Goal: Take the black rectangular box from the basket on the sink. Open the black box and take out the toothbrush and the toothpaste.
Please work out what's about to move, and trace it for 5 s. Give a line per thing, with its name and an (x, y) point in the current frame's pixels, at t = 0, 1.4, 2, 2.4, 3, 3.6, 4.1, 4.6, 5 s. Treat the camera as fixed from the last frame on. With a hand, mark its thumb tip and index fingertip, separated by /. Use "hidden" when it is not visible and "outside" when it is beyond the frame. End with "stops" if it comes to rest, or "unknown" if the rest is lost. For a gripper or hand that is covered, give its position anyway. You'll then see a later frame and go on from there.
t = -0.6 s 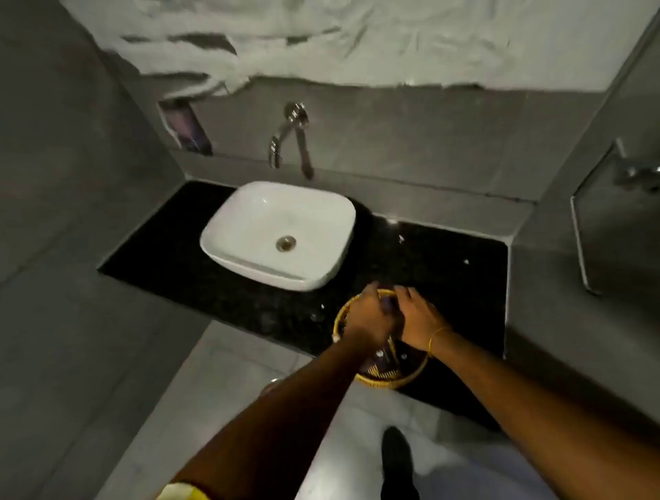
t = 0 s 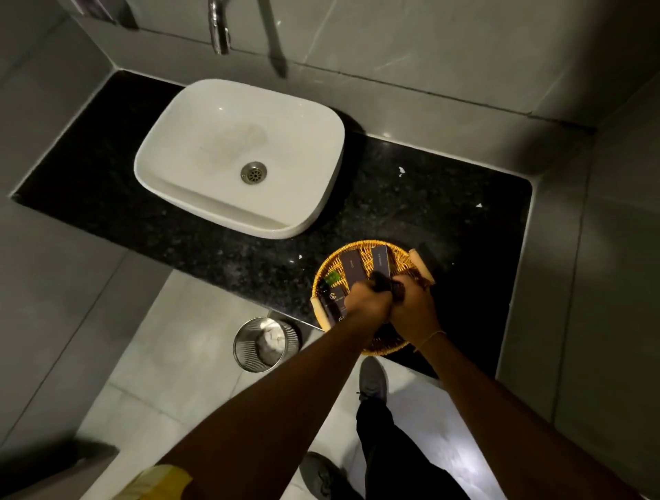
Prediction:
black rectangular box: (382, 276) (238, 496) outside (233, 473) (228, 453) (222, 459) (223, 470) outside outside
left hand: (391, 291)/(381, 289) outside outside outside outside outside outside outside outside
right hand: (387, 297)/(387, 292) outside outside outside outside outside outside outside outside

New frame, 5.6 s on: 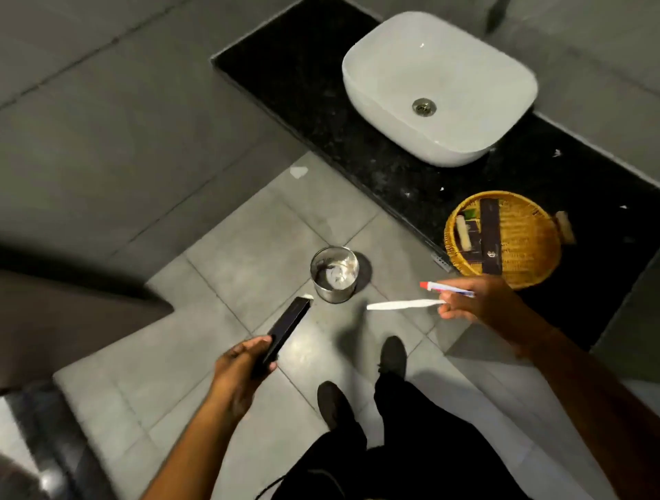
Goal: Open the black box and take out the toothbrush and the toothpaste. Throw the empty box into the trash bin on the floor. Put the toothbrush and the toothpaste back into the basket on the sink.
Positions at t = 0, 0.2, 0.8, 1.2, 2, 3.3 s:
black rectangular box: (280, 332) (320, 319) (341, 278) (341, 278) (341, 278) hidden
white toothbrush: (410, 304) (387, 314) (381, 299) (446, 258) (525, 235) (533, 240)
small toothpaste tube with red cap: (448, 289) (413, 299) (392, 289) (449, 223) (559, 236) hidden
left hand: (271, 346)/(273, 344) (317, 316)/(315, 315) (366, 296)/(369, 299) (435, 267)/(436, 277) (517, 245)/(520, 247) (521, 236)/(515, 235)
right hand: (446, 296)/(435, 288) (413, 307)/(400, 299) (390, 287)/(388, 297) (447, 225)/(444, 233) (573, 232)/(567, 232) (536, 251)/(544, 236)

